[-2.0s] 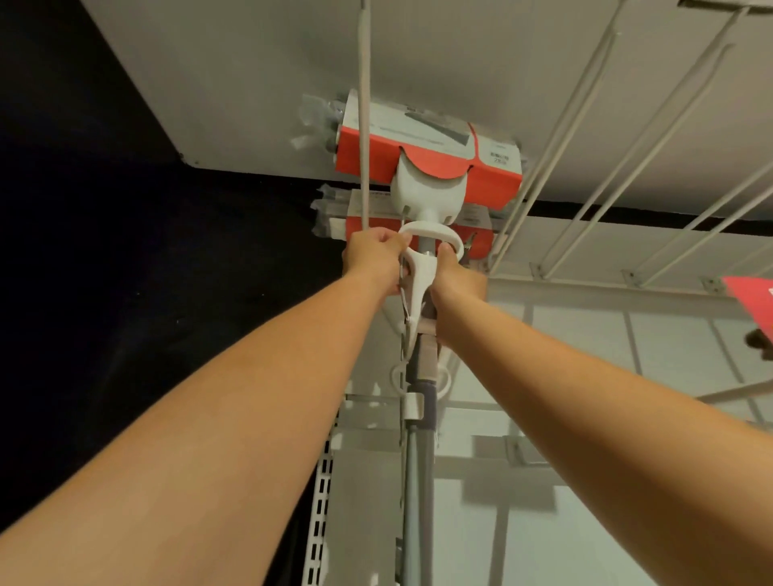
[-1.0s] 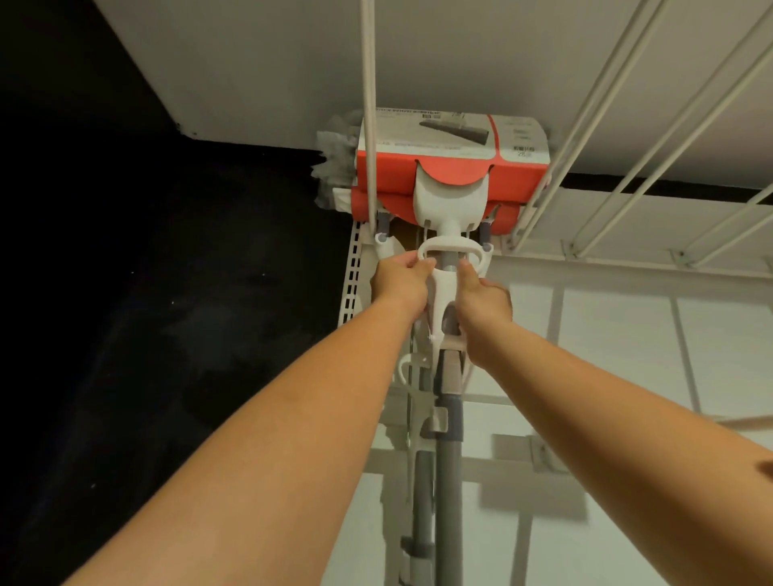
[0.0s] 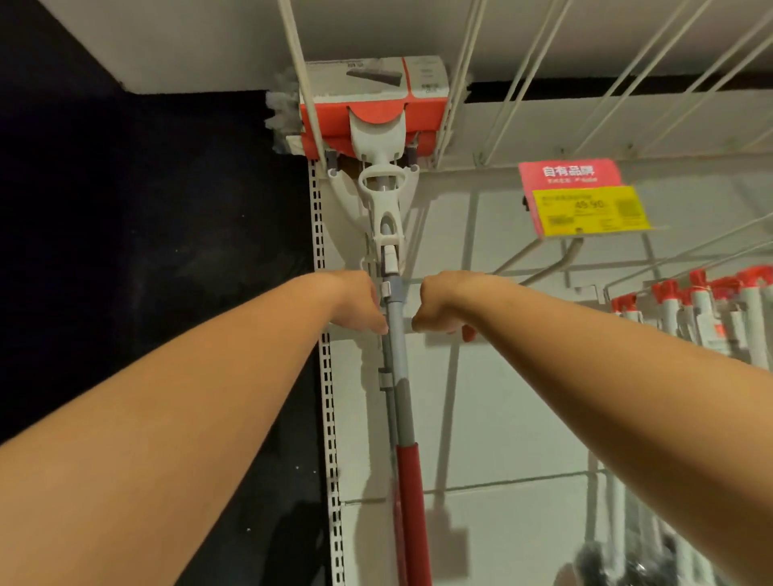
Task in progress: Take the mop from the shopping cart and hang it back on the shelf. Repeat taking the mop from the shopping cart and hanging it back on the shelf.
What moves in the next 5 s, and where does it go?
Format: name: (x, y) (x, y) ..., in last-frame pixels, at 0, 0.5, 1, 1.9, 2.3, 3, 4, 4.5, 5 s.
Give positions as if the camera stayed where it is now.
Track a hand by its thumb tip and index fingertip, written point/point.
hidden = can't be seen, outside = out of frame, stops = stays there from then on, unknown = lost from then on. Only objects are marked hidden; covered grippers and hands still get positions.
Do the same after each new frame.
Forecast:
left hand: (386, 326)/(377, 324) (553, 473)/(510, 452) outside unknown
right hand: (420, 312)/(424, 308) (628, 473)/(631, 469) outside unknown

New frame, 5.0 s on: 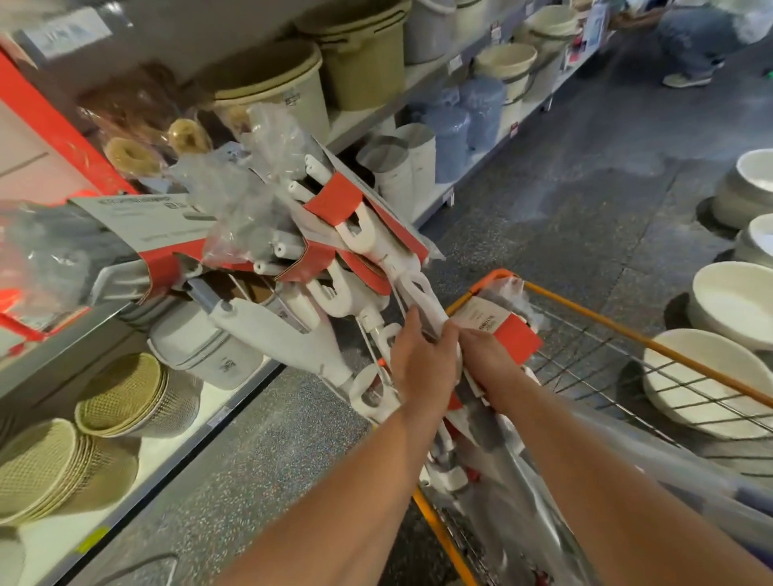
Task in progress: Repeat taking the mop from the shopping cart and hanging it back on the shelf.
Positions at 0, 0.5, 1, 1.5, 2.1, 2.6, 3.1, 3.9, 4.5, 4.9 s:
sponge mop with red and white sleeve: (461, 369) (462, 348) (478, 254) (283, 166) hidden hidden hidden hidden hidden hidden
left hand: (451, 318)/(413, 301) (452, 299)/(444, 301) (472, 184)/(468, 197) outside unknown
right hand: (449, 329)/(432, 343) (459, 309)/(447, 340) (481, 194)/(468, 240) outside/(202, 37) unknown

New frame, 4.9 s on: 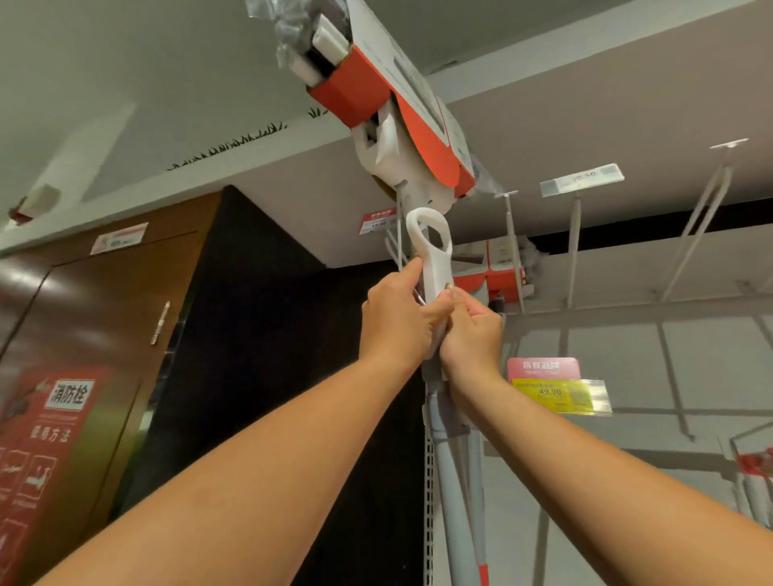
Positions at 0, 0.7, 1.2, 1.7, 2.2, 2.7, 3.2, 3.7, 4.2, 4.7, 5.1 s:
sponge mop with red and white sleeve: (437, 320) (437, 317) (450, 323) (455, 350) (462, 369) (458, 382) (459, 387) (459, 387) (459, 387) (459, 387) hidden
left hand: (453, 284)/(429, 255) (450, 285)/(442, 278) (456, 294)/(458, 282) (454, 336)/(461, 326) (458, 354)/(463, 338) (454, 385)/(452, 355) (449, 447)/(466, 429) (491, 581)/(482, 563) outside unknown
right hand: (448, 287)/(427, 290) (449, 287)/(434, 293) (464, 290)/(449, 302) (463, 329)/(455, 338) (462, 351)/(459, 349) (468, 386)/(460, 381) (485, 463)/(485, 464) outside outside unknown

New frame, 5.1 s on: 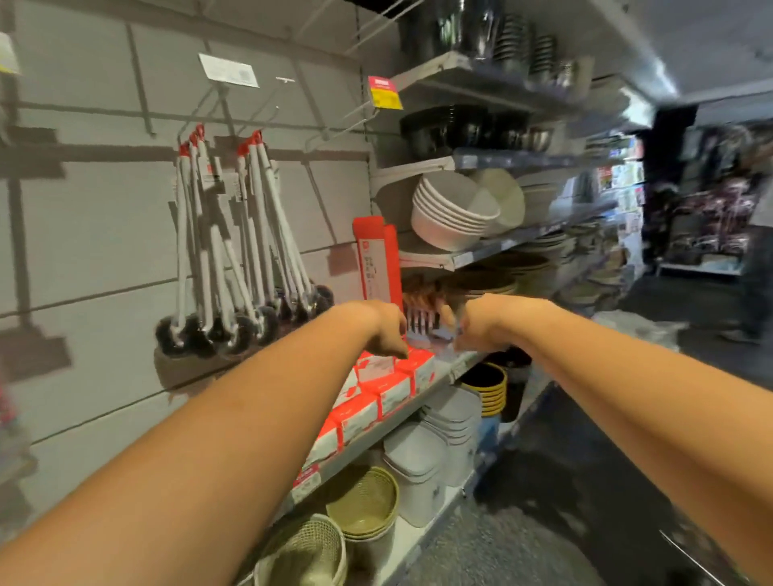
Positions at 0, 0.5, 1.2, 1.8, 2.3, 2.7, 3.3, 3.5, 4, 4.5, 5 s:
sponge mop with red and white sleeve: hidden (736, 445) (736, 445) (736, 445) (736, 445) (736, 445) (747, 451) (746, 455) (758, 450) outside outside
left hand: (409, 350)/(399, 334) (655, 361)/(631, 350) (700, 358)/(684, 355) (731, 376)/(714, 369) (749, 392)/(727, 388) (734, 405)/(704, 400) (715, 413)/(694, 411) (716, 412)/(695, 410) (725, 409)/(707, 402) outside/(763, 373) outside
right hand: (449, 345)/(455, 331) (709, 361)/(707, 353) (760, 383)/(772, 388) outside outside (745, 408)/(746, 413) (711, 428)/(710, 432) (701, 425)/(695, 436) (737, 412)/(714, 423) outside outside

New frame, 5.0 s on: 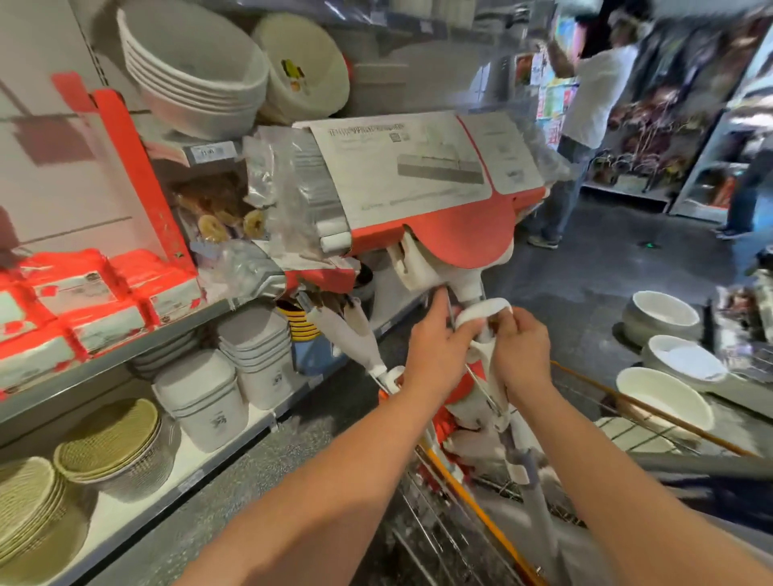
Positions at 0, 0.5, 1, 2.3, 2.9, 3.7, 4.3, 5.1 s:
sponge mop with red and white sleeve: (495, 393) (522, 379) (492, 318) (507, 235) (428, 134) hidden hidden hidden
left hand: (475, 319)/(459, 290) (502, 280)/(480, 249) (468, 238)/(457, 219) (485, 166)/(485, 178) (382, 31)/(392, 59) unknown
right hand: (508, 310)/(490, 324) (530, 279)/(507, 292) (479, 254)/(481, 269) (501, 177)/(479, 209) (412, 67)/(379, 136) unknown

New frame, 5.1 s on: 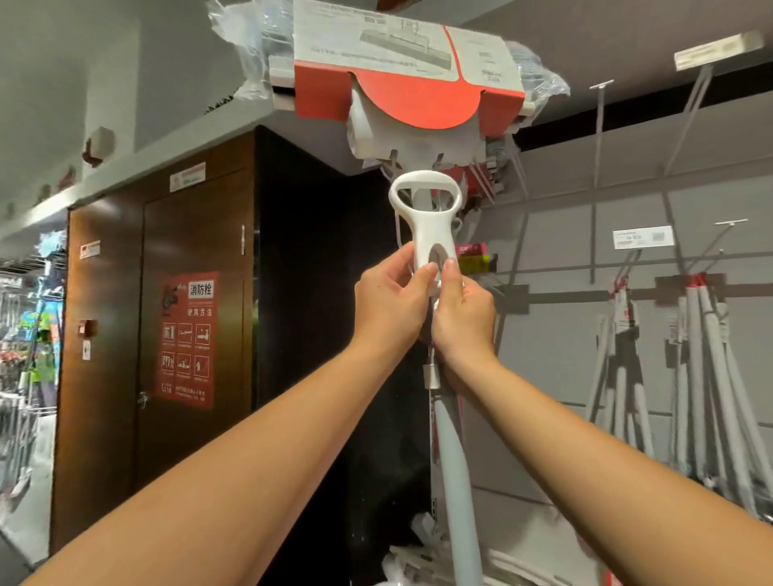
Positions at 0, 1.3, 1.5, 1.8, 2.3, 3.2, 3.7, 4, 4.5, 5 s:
sponge mop with red and white sleeve: (435, 290) (400, 229) (402, 224) (407, 220) (426, 219) (437, 252) (432, 260) stops
left hand: (437, 264)/(442, 236) (398, 208)/(400, 202) (401, 208)/(405, 203) (406, 207)/(409, 201) (423, 209)/(426, 204) (434, 245)/(434, 233) (430, 270)/(432, 258) (427, 290)/(431, 276) (424, 357)/(425, 351) (430, 388)/(430, 384)
right hand: (455, 257)/(425, 282) (409, 207)/(395, 220) (410, 205)/(395, 221) (416, 206)/(403, 218) (431, 203)/(424, 215) (437, 242)/(434, 252) (440, 268)/(430, 269) (440, 293)/(433, 294) (442, 354)/(447, 356) (467, 384)/(470, 390)

